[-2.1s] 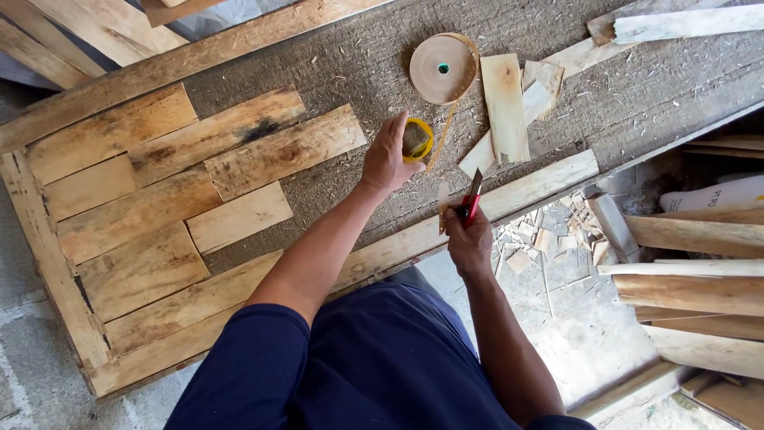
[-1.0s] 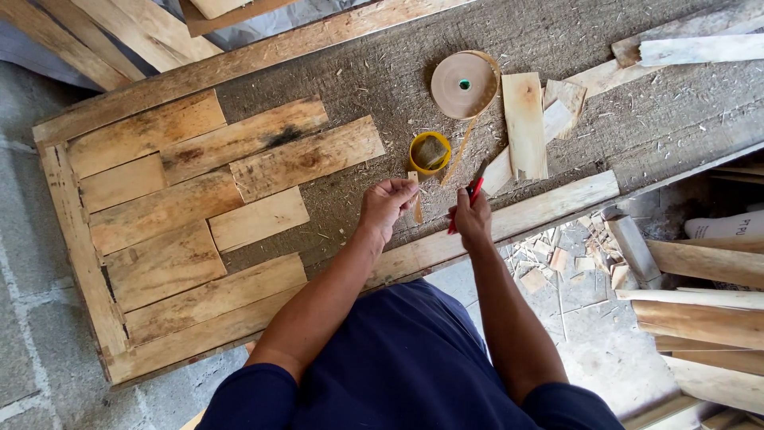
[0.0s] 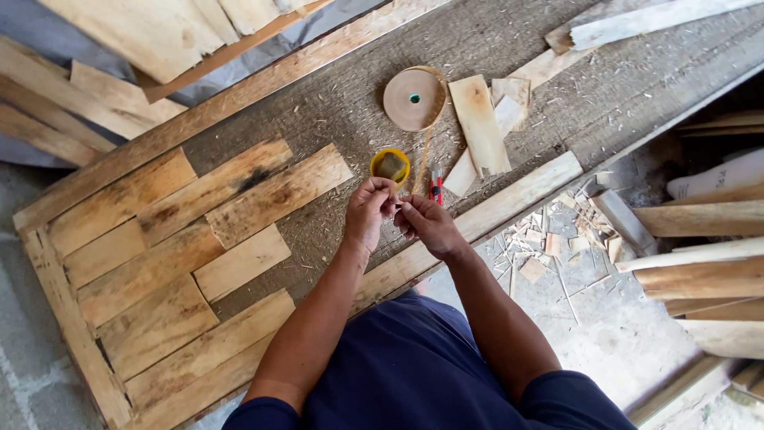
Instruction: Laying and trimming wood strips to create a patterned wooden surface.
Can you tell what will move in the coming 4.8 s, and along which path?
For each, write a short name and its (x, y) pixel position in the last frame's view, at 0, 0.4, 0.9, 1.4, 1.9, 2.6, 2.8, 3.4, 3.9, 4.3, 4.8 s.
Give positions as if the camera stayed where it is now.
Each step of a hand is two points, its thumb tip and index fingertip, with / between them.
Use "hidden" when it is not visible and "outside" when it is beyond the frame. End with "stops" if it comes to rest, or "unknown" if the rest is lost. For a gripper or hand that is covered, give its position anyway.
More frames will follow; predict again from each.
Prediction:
short strip of brown paper tape: (398, 203) (392, 203) (384, 189) (383, 184) (378, 177) (391, 174) (378, 172) (392, 187) (379, 178) (400, 194) (385, 175)
left hand: (387, 187)/(391, 188) (378, 185)/(389, 189) (392, 191)/(391, 194) (388, 183)/(385, 187) (384, 181)/(354, 188) (388, 180)/(362, 192) (358, 182)/(363, 185) (383, 176)/(357, 190) (387, 183)/(358, 191) (384, 180)/(357, 190) (373, 171)/(360, 167)
right hand: (405, 205)/(394, 208) (398, 204)/(398, 206) (402, 196)/(402, 197) (406, 185)/(409, 182) (403, 181)/(410, 176) (411, 188)/(420, 181) (397, 173)/(408, 165) (403, 190)/(411, 180) (401, 184)/(409, 173) (420, 196)/(425, 184) (407, 175)/(415, 164)

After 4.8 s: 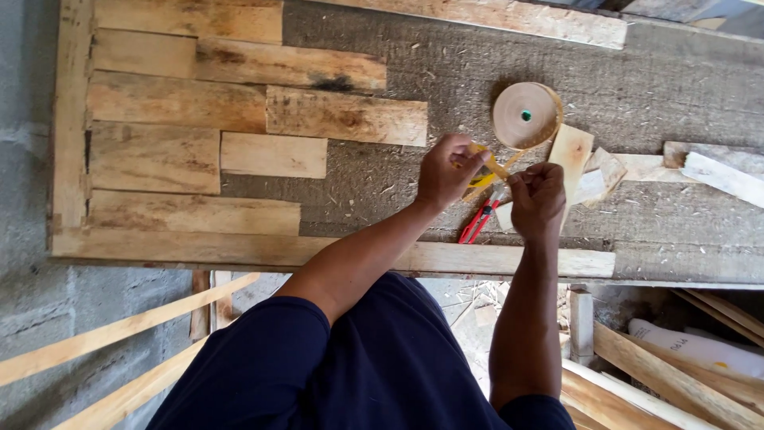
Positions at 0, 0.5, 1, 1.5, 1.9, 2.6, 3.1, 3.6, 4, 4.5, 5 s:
red utility knife: (479, 220) (479, 220) (479, 220) (479, 220) (479, 220) (479, 220) (496, 217) (539, 219) (445, 201) (275, 163) (256, 159)
short strip of brown paper tape: (493, 165) (491, 154) (480, 169) (470, 162) (459, 153) (433, 159) (375, 221) (335, 213) (299, 201) (242, 188) (228, 183)
left hand: (488, 155)/(471, 142) (468, 141)/(451, 151) (464, 163)/(460, 157) (456, 159)/(452, 151) (444, 148)/(435, 140) (417, 157)/(404, 152) (359, 218)/(352, 211) (317, 217)/(308, 212) (277, 211)/(271, 206) (226, 202)/(221, 200) (211, 196)/(205, 195)
right hand: (513, 177)/(529, 172) (516, 169)/(531, 160) (508, 172)/(521, 162) (457, 202)/(472, 157) (462, 197)/(494, 154) (504, 205)/(523, 198) (494, 215)/(521, 204) (527, 218)/(540, 208) (427, 189)/(436, 180) (260, 172)/(266, 168) (242, 169)/(252, 166)

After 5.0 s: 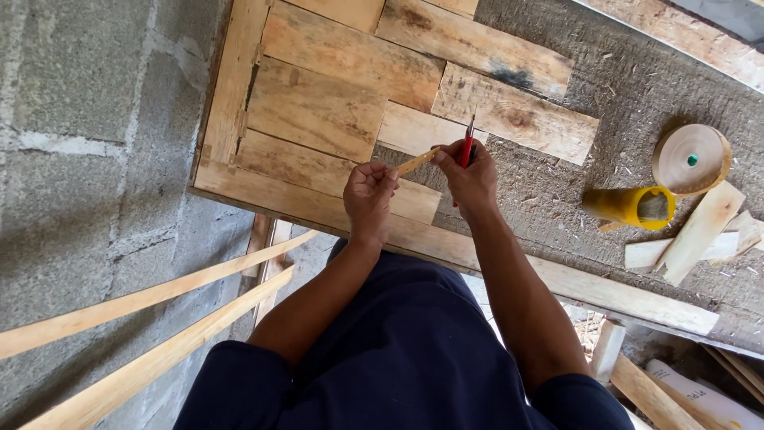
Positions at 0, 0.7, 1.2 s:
red utility knife: (466, 149) (455, 128) (476, 99)
short strip of brown paper tape: (415, 162) (426, 157) (430, 146)
left hand: (395, 171)/(385, 166) (427, 160)/(425, 156) (428, 149)/(428, 155)
right hand: (437, 152)/(447, 152) (434, 148)/(447, 143) (455, 121)/(462, 113)

